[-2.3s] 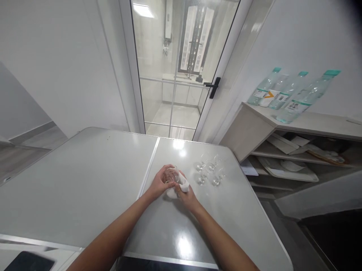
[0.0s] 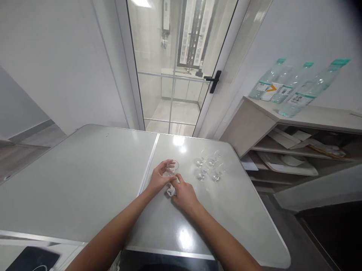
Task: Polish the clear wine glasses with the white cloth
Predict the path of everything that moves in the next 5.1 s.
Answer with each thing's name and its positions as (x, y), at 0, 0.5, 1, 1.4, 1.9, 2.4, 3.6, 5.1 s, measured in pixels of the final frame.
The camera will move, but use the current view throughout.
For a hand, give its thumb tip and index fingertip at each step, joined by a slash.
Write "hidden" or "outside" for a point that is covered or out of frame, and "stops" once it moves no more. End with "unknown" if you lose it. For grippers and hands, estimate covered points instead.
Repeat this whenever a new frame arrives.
white cloth: (170, 190) (171, 189) (183, 176) (183, 175) (183, 175) (185, 178) (185, 177) (169, 201)
clear wine glass: (173, 171) (176, 169) (189, 161) (190, 158) stops
left hand: (176, 177)/(172, 161) (179, 178)/(173, 159) (177, 175)/(171, 160) (176, 175)/(172, 161) (176, 174)/(174, 164) (176, 173)/(174, 165) (172, 169)/(172, 170) (171, 167)/(165, 178)
right hand: (177, 194)/(169, 182) (178, 191)/(173, 181) (185, 181)/(184, 168) (186, 179)/(185, 167) (186, 180)/(187, 170) (189, 183)/(191, 174) (188, 182)/(185, 176) (171, 193)/(170, 189)

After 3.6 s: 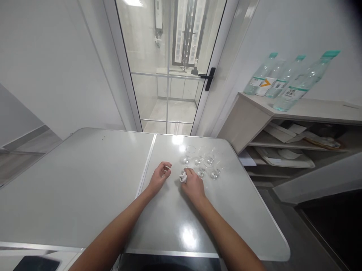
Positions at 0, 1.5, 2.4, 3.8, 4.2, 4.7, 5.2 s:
white cloth: (183, 177) (167, 202) (172, 203) (172, 203) (172, 203) stops
bunch of clear wine glasses: (208, 163) (208, 163) (208, 163) (204, 164) (196, 163) (166, 156) (109, 168)
left hand: (170, 170)/(170, 170) (169, 168)/(163, 179) (208, 160)/(218, 153) (201, 156)/(209, 162) (195, 157)/(202, 159) (160, 150)/(166, 150) (102, 163)/(110, 160)
right hand: (186, 181)/(184, 175) (169, 194)/(169, 190) (169, 204)/(169, 202) (169, 202)/(167, 200) (169, 201)/(168, 200) (169, 201)/(169, 200) (169, 200)/(169, 203)

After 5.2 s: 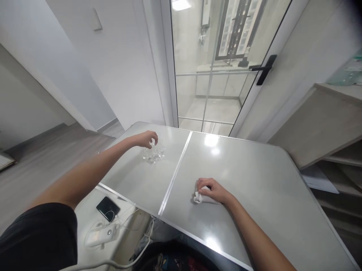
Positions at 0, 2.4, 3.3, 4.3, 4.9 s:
white cloth: (201, 196) (201, 194) (229, 163) (216, 170) (214, 168)
bunch of clear wine glasses: (154, 152) (146, 151) stops
right hand: (200, 191)/(199, 194) (200, 183)/(198, 188) (234, 163)/(234, 162) (221, 170)/(218, 157) (217, 167)/(219, 158)

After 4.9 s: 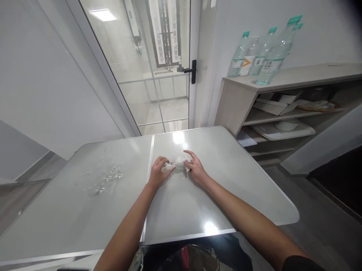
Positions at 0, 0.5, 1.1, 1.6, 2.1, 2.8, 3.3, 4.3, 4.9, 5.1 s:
white cloth: (182, 163) (177, 165) (180, 166) (183, 160) (179, 164) (191, 158) (187, 161) (186, 163) (189, 160) (189, 159)
clear wine glass: (175, 164) (171, 165) (173, 166) (173, 167) (173, 165) (180, 157) (185, 167) (184, 168) (186, 167) (186, 166)
left hand: (173, 167)/(169, 165) (160, 159)/(160, 166) (165, 162)/(163, 166) (166, 162)/(164, 167) (163, 160)/(161, 167) (175, 162)/(169, 166) (183, 173)/(180, 182) stops
right hand: (183, 161)/(182, 152) (178, 167)/(175, 158) (182, 162)/(180, 154) (179, 170)/(172, 166) (181, 162)/(177, 157) (200, 150)/(186, 149) (191, 167)/(187, 158) (186, 164)/(186, 160) (190, 159)/(192, 155) (192, 157)/(191, 155)

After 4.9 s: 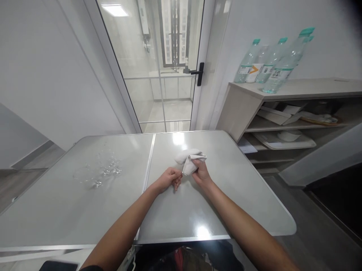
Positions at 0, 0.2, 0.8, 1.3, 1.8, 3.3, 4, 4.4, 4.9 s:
white cloth: (189, 161) (189, 160) (186, 160) (178, 176) (175, 175) (181, 161) (174, 179) (174, 178) (186, 168)
clear wine glass: (186, 168) (186, 167) (183, 166) (173, 165) (170, 165) (168, 161) (169, 161) (170, 161) (189, 152)
left hand: (183, 173)/(178, 181) (183, 172)/(179, 180) (179, 176)/(184, 170) (172, 163)/(175, 158) (170, 163)/(171, 156) (173, 171)/(167, 156) (173, 166)/(168, 152) (173, 163)/(167, 150) (141, 155)/(141, 150)
right hand: (190, 160)/(192, 157) (192, 159)/(192, 157) (186, 160)/(185, 159) (176, 172)/(176, 172) (175, 175)/(176, 174) (183, 164)/(181, 158) (178, 182)/(169, 173) (178, 181)/(171, 175) (188, 170)/(186, 164)

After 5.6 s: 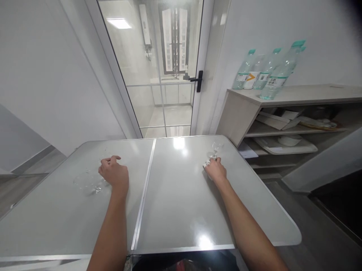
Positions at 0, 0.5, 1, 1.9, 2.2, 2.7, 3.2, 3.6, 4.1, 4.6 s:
white cloth: (206, 164) (183, 171) (179, 182) (178, 176) (184, 177) (185, 167) (181, 175) (188, 164) (182, 170) (191, 158)
clear wine glass: (112, 165) (156, 162) (173, 163) (162, 167) (158, 163) (176, 169) (175, 177) (179, 167) (175, 169) (175, 166)
left hand: (119, 165)/(121, 159) (152, 163)/(157, 165) (175, 169)/(167, 158) (170, 165)/(165, 163) (164, 162)/(161, 159) (177, 176)/(175, 165) (179, 182)/(181, 173) (176, 173)/(174, 167) (167, 165)/(163, 171) (165, 165)/(161, 171)
right hand: (209, 165)/(210, 163) (183, 173)/(180, 159) (177, 173)/(174, 174) (182, 172)/(179, 169) (189, 163)/(188, 162) (189, 165)/(186, 160) (185, 182)/(183, 170) (190, 163)/(193, 157) (182, 177)/(182, 161) (196, 160)/(196, 153)

